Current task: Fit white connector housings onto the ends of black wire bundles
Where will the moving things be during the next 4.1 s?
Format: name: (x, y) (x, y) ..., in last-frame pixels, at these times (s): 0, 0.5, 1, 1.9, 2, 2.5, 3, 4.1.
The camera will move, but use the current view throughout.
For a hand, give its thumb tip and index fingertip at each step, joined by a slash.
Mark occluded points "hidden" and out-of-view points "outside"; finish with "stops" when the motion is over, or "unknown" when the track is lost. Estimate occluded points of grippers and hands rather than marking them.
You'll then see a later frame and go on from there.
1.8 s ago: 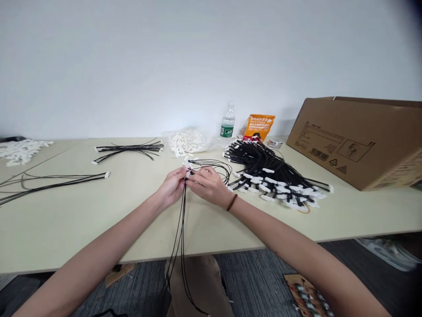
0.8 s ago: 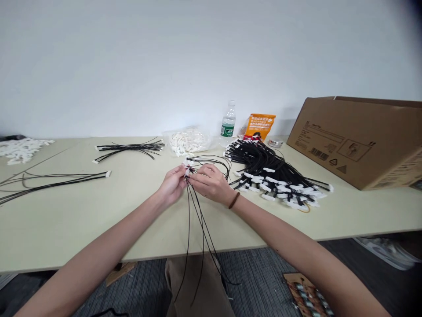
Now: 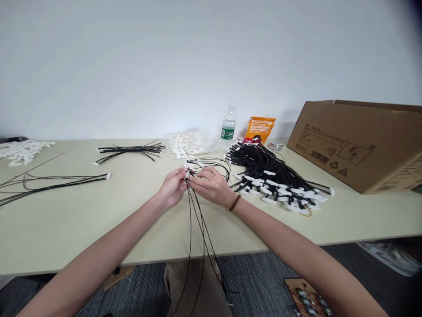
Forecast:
left hand: (189, 167)/(189, 169) (188, 167)/(189, 168) (187, 168)/(189, 169) (180, 168)/(183, 169) (181, 169)/(184, 169) (185, 169)/(189, 171) (187, 168)/(190, 171) (189, 167)/(191, 171)
right hand: (195, 184)/(192, 185) (195, 182)/(192, 183) (195, 182)/(193, 184) (248, 137)/(247, 139) (256, 133)/(254, 133) (193, 180)/(195, 182) (194, 179)/(198, 183) (194, 179)/(199, 184)

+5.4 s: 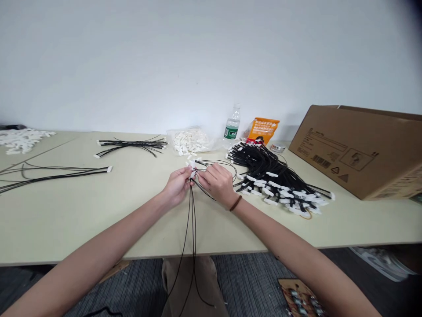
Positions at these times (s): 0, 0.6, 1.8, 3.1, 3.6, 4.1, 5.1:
right hand: (198, 175)/(202, 179) (198, 175)/(201, 180) (191, 188)/(190, 189) (200, 172)/(203, 179) (201, 173)/(204, 179) (199, 173)/(201, 179) (200, 174)/(200, 180)

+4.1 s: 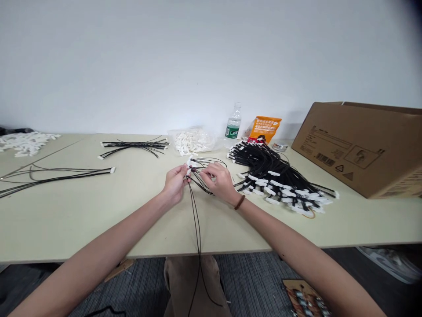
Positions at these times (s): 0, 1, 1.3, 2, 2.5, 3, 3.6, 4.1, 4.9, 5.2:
black wire bundle with white connectors: (204, 176) (207, 179) (207, 177) (207, 172) (206, 174) (203, 170) (204, 167) (205, 170) (207, 173) (208, 174)
right hand: (201, 173)/(203, 180) (201, 174)/(202, 181) (200, 176)/(196, 173) (197, 183)/(190, 184) (235, 143)/(232, 146) (193, 194)/(182, 196) (201, 177)/(192, 173) unknown

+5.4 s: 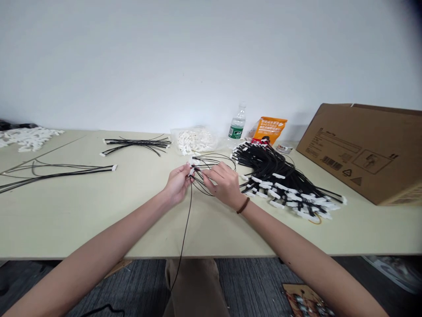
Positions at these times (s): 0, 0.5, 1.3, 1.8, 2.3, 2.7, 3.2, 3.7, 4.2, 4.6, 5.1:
black wire bundle with white connectors: (211, 174) (216, 183) (207, 176) (206, 173) (206, 173) (206, 174) (207, 177) (210, 179) (217, 184) (215, 183) (210, 185)
right hand: (203, 175)/(203, 177) (202, 176)/(202, 179) (245, 140)/(241, 136) (205, 171)/(208, 180) (206, 172)/(209, 180) (205, 171)/(209, 179) (206, 170)/(208, 176) (204, 172)/(202, 174) (202, 175)/(202, 178) (201, 174)/(201, 174) (205, 167)/(206, 163)

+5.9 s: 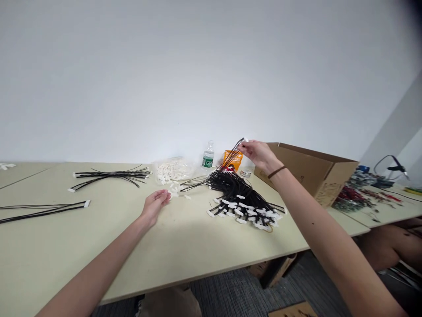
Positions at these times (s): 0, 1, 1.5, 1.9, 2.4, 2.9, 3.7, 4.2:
black wire bundle with one white connector: (42, 210) (42, 210) (42, 210) (42, 210) outside (171, 261) (185, 247) (185, 255)
left hand: (170, 192)/(168, 191) (170, 191)/(169, 192) (162, 191)/(163, 191) (107, 195)/(110, 188) (88, 217)/(79, 218) (189, 204)/(180, 209) (168, 195)/(168, 193) (170, 198)/(171, 199)

